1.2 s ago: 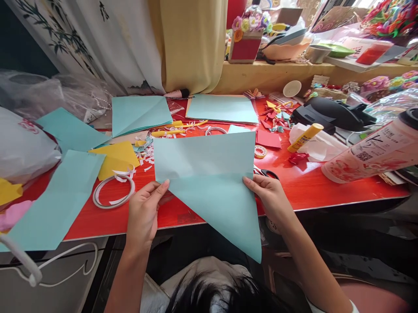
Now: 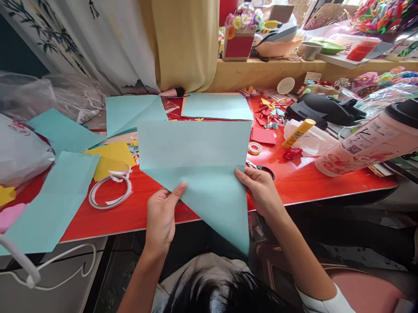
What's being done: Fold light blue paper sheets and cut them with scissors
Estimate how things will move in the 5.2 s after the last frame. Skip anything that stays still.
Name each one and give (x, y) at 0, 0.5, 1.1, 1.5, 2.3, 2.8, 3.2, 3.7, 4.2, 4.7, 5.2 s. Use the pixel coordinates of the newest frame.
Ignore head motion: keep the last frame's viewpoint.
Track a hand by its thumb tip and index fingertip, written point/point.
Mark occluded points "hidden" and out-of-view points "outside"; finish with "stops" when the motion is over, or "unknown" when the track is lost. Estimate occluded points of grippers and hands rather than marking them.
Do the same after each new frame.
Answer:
folded light blue paper sheet: (204, 169) (207, 155) (206, 148) (195, 169) (175, 218) (169, 212) (166, 213) (172, 210) (176, 212) stops
black-handled scissors: (260, 169) (260, 169) (260, 169) (260, 169) (260, 169) (258, 185) (248, 272) (228, 267) (225, 260) (223, 259) (221, 255)
left hand: (187, 184)/(185, 182) (204, 192)/(203, 199) (198, 207)/(198, 211) (158, 206)/(159, 199) (206, 231)/(213, 248) (198, 227)/(202, 234) (198, 227)/(204, 237) (197, 228)/(205, 242) (203, 231)/(211, 246) stops
right hand: (236, 170)/(229, 173) (240, 159)/(232, 160) (240, 158)/(232, 156) (230, 169)/(226, 170) (267, 182)/(265, 183) (259, 190)/(258, 189) outside/(224, 252) (221, 296)/(213, 263) (216, 278)/(209, 255) (212, 273)/(210, 257) (210, 274)/(212, 261)

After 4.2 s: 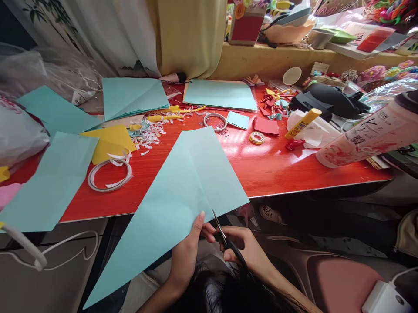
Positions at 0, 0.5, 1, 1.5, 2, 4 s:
folded light blue paper sheet: (178, 197) (177, 196) (176, 197) (179, 200) (180, 202) (187, 213)
black-handled scissors: (227, 241) (224, 239) (222, 237) (223, 236) (223, 234) (227, 222)
left hand: (205, 215)/(212, 229) (204, 215)/(212, 229) (203, 215)/(211, 230) (205, 217)/(212, 234) (208, 217)/(214, 238) (216, 228)/(225, 255)
right hand: (217, 256)/(210, 237) (213, 253)/(210, 239) (211, 253)/(213, 243) (211, 250)/(214, 243) (211, 243)/(214, 242) (215, 226)/(226, 233)

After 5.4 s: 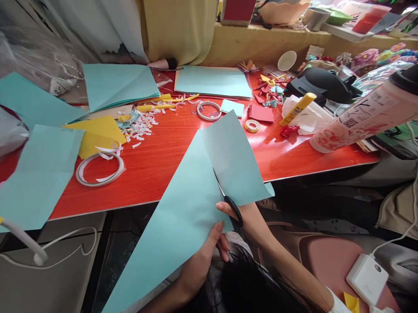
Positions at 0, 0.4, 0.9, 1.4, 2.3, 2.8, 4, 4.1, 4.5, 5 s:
folded light blue paper sheet: (188, 206) (188, 206) (189, 208) (189, 209) (189, 211) (190, 211) (213, 181) (214, 183) (209, 183) (191, 194)
black-handled scissors: (226, 197) (227, 195) (227, 191) (226, 186) (225, 177) (225, 173) (228, 169) (224, 170) (225, 174) (241, 204)
left hand: (221, 222)/(228, 250) (223, 226)/(230, 257) (225, 226)/(233, 258) (227, 227)/(234, 261) (228, 230)/(235, 266) (230, 229)/(237, 268) outside (131, 213)/(148, 216) (204, 147)/(205, 149) (200, 134)/(197, 135)
right hand: (213, 204)/(211, 183) (213, 200)/(212, 176) (212, 196)/(211, 170) (211, 194)/(212, 163) (212, 182)/(212, 178) (211, 178)/(208, 165) (214, 176)/(233, 177) (210, 180)/(231, 180) (211, 184)/(219, 177) (239, 224)/(216, 207)

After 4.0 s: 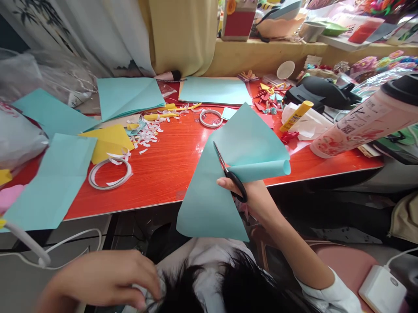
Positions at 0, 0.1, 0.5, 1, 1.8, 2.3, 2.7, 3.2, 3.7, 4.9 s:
folded light blue paper sheet: (214, 184) (214, 186) (210, 186) (194, 196) (200, 201) (201, 199) (197, 196) (196, 198) (195, 195) (190, 196)
black-handled scissors: (228, 173) (224, 174) (225, 178) (239, 206) (226, 180) (230, 178) (233, 172) (231, 169) (232, 187) (225, 194)
left hand: outside (140, 212)/(154, 216) (205, 153)/(206, 154) (202, 141)/(199, 142) (207, 149)/(210, 144) (199, 144)/(198, 141) (204, 148)/(204, 148) (203, 151)/(204, 155) (199, 144)/(200, 145) (194, 146)/(193, 148)
right hand: (215, 180)/(233, 181) (211, 183)/(231, 183) (212, 187)/(220, 181) (236, 223)/(216, 209) (212, 188)/(224, 194) (219, 182)/(219, 191) (218, 184)/(219, 171) (216, 179)/(218, 167) (216, 199)/(212, 189) (210, 204)/(223, 205)

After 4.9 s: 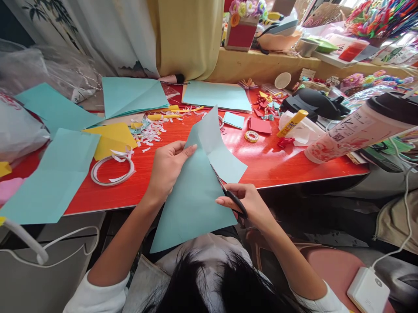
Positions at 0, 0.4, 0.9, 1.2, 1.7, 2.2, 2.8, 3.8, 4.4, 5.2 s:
folded light blue paper sheet: (195, 193) (181, 196) (173, 169) (191, 151) (181, 160) (180, 167) (169, 206) (174, 203) (166, 208) (144, 222)
black-handled scissors: (228, 193) (256, 189) (233, 106) (263, 74) (224, 105) (262, 104) (231, 230) (223, 235) (228, 230) (204, 161)
left hand: (201, 146)/(198, 148) (199, 152)/(194, 157) (192, 143)/(188, 136) unknown
right hand: (214, 201)/(225, 203) (238, 196)/(234, 173) (219, 125)/(221, 109) (248, 99)/(244, 82) (218, 117)/(216, 108) (244, 108)/(237, 107) (223, 242)/(209, 226) (214, 243)/(211, 245) (219, 247)/(214, 228) (197, 174)/(198, 156)

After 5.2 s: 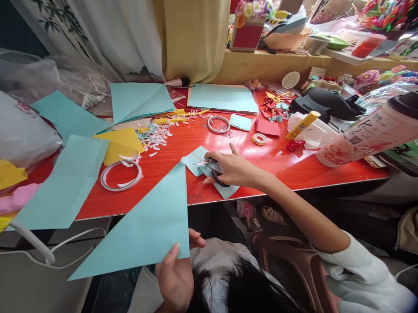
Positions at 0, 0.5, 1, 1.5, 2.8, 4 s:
folded light blue paper sheet: (153, 230) (157, 224) (170, 219) (173, 212) (203, 220) (207, 219)
black-handled scissors: (212, 166) (233, 150) (237, 176) (246, 222) (245, 222) (245, 234)
light blue paper strip: (212, 174) (231, 152) (247, 155) stops
left hand: (180, 241)/(191, 238) (177, 242)/(189, 239) (205, 231)/(208, 233) (203, 226)/(215, 234) (221, 172)/(216, 173) (202, 168)/(201, 170)
right hand: (206, 180)/(206, 160) (227, 160)/(225, 145) unknown

